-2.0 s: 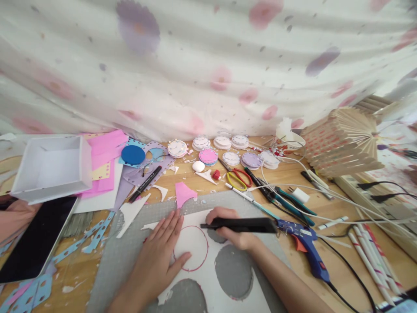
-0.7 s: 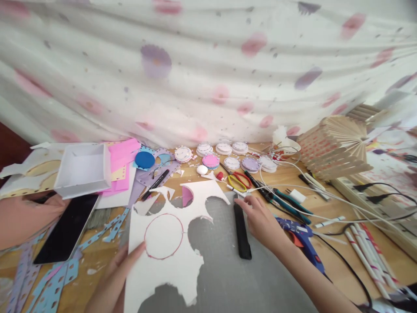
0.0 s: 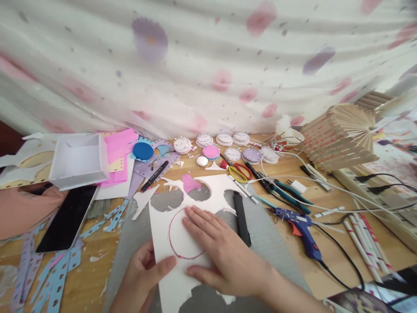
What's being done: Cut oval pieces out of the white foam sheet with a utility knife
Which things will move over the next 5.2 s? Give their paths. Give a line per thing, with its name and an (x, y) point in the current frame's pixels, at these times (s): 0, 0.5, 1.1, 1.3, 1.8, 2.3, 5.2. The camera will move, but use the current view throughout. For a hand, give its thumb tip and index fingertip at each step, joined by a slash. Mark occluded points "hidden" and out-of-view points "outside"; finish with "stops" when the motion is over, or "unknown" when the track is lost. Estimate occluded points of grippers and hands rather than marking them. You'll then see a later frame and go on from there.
white foam sheet with round cutouts: (182, 239) (183, 238) (180, 236) (179, 236) (174, 238) (179, 220) (167, 225)
left hand: (177, 255)/(177, 238) (177, 247)/(181, 231) (181, 255)/(182, 236) (174, 255)/(178, 238) (142, 253)/(146, 243) (185, 239)/(176, 223) (176, 241)/(161, 249)
right hand: (189, 279)/(182, 222) (191, 271)/(184, 220) (187, 258)/(180, 218) (189, 262)/(179, 222) (226, 239)/(212, 224) (186, 254)/(181, 215) (200, 248)/(182, 232)

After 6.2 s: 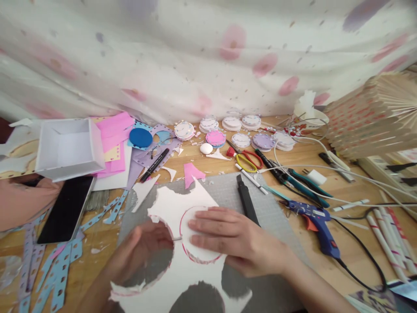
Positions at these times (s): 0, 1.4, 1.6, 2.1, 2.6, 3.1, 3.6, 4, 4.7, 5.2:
white foam sheet with round cutouts: (186, 252) (197, 234) (191, 238) (183, 226) (193, 226) (193, 227) (186, 233) stops
black utility knife: (247, 202) (247, 202) (247, 202) (248, 207) (274, 224) (280, 207) (239, 230) (240, 249) (240, 257) (251, 249)
left hand: (141, 230)/(176, 240) (188, 234)/(186, 237) (174, 225)/(160, 245) (164, 246)/(173, 236) (198, 234)/(193, 200) (199, 241)/(192, 197) (199, 254)/(190, 202) stops
right hand: (219, 250)/(190, 242) (219, 242)/(199, 233) (215, 233)/(203, 234) (240, 206)/(243, 194) (274, 218)/(269, 202) (279, 223)/(271, 199) (214, 235)/(210, 224) (215, 247)/(206, 239) (215, 253)/(206, 251) (223, 250)/(214, 248)

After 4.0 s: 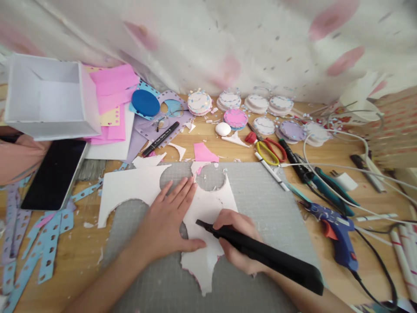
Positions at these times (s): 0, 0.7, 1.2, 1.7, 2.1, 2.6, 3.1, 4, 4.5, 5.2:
white foam sheet with round cutouts: (192, 217) (192, 219) (193, 219) (193, 218) (195, 218) (205, 223) (187, 212) (175, 215) (175, 215) (193, 215)
black utility knife: (261, 254) (263, 264) (278, 257) (268, 256) (285, 252) (282, 200) (312, 251) (275, 259) (277, 263) (264, 220)
left hand: (204, 244)/(198, 186) (203, 243)/(198, 185) (204, 243)/(199, 186) (204, 243)/(199, 186) (204, 243)/(199, 186) (200, 238)/(209, 201) (227, 258)/(231, 220) (226, 253)/(221, 204) (224, 252)/(220, 203) (192, 253)/(217, 236)
right hand: (226, 242)/(217, 233) (225, 249)/(217, 248) (236, 248)/(228, 247) (232, 246)/(222, 247) (240, 248)/(234, 256) (257, 193)/(256, 187) (258, 216)/(260, 208) (240, 228)/(236, 225) (239, 234)/(240, 238) (258, 200)/(245, 189)

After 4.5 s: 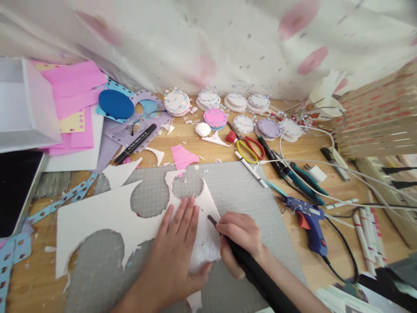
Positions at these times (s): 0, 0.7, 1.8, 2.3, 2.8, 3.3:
white foam sheet with round cutouts: (153, 226) (171, 226) (176, 214) (172, 226) (168, 242) (164, 249)
black utility knife: (251, 268) (255, 243) (275, 235) (262, 238) (338, 278) (338, 278)
left hand: (206, 258)/(200, 209) (172, 265)/(196, 245) (185, 245)/(192, 233) unknown
right hand: (217, 240)/(218, 245) (238, 201)/(225, 192) (242, 193)/(239, 182) (248, 195)/(234, 184) (222, 224)/(211, 204) (175, 245)/(173, 205)

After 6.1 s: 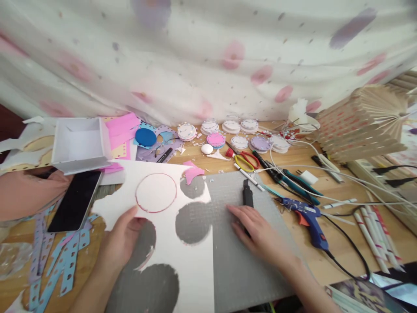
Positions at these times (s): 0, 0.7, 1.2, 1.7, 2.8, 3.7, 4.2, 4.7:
white foam sheet with round cutouts: (163, 222) (153, 223) (182, 242) (183, 234) (187, 240) (158, 184) (197, 213) (203, 235)
black utility knife: (248, 198) (248, 198) (248, 198) (248, 198) (248, 198) (259, 197) (270, 206) (339, 214)
left hand: (141, 208)/(140, 205) (166, 236)/(168, 228) (147, 234)/(149, 222) (171, 223)/(175, 218) (179, 217)/(177, 224) (138, 208)/(136, 199) (183, 269)/(190, 229) (178, 246)/(192, 216)
right hand: (239, 224)/(227, 209) (230, 232)/(210, 210) (237, 207)/(209, 203) (189, 243)/(185, 208) (198, 221)/(190, 208) (250, 193)/(250, 182) (266, 209)/(267, 195) (330, 235)/(337, 204)

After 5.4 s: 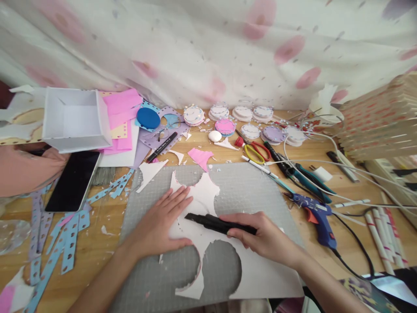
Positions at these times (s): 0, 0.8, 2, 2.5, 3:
white foam sheet with round cutouts: (202, 235) (202, 223) (216, 210) (168, 193) (187, 212)
black utility knife: (220, 225) (215, 235) (324, 195) (267, 193) (278, 202)
left hand: (191, 240)/(195, 198) (190, 240)/(195, 198) (177, 222)/(194, 205) (154, 212)/(153, 217) (190, 224)/(186, 213)
right hand: (229, 230)/(218, 219) (228, 242)/(213, 230) (332, 216)/(329, 194) (270, 208)/(261, 194) (217, 236)/(208, 233)

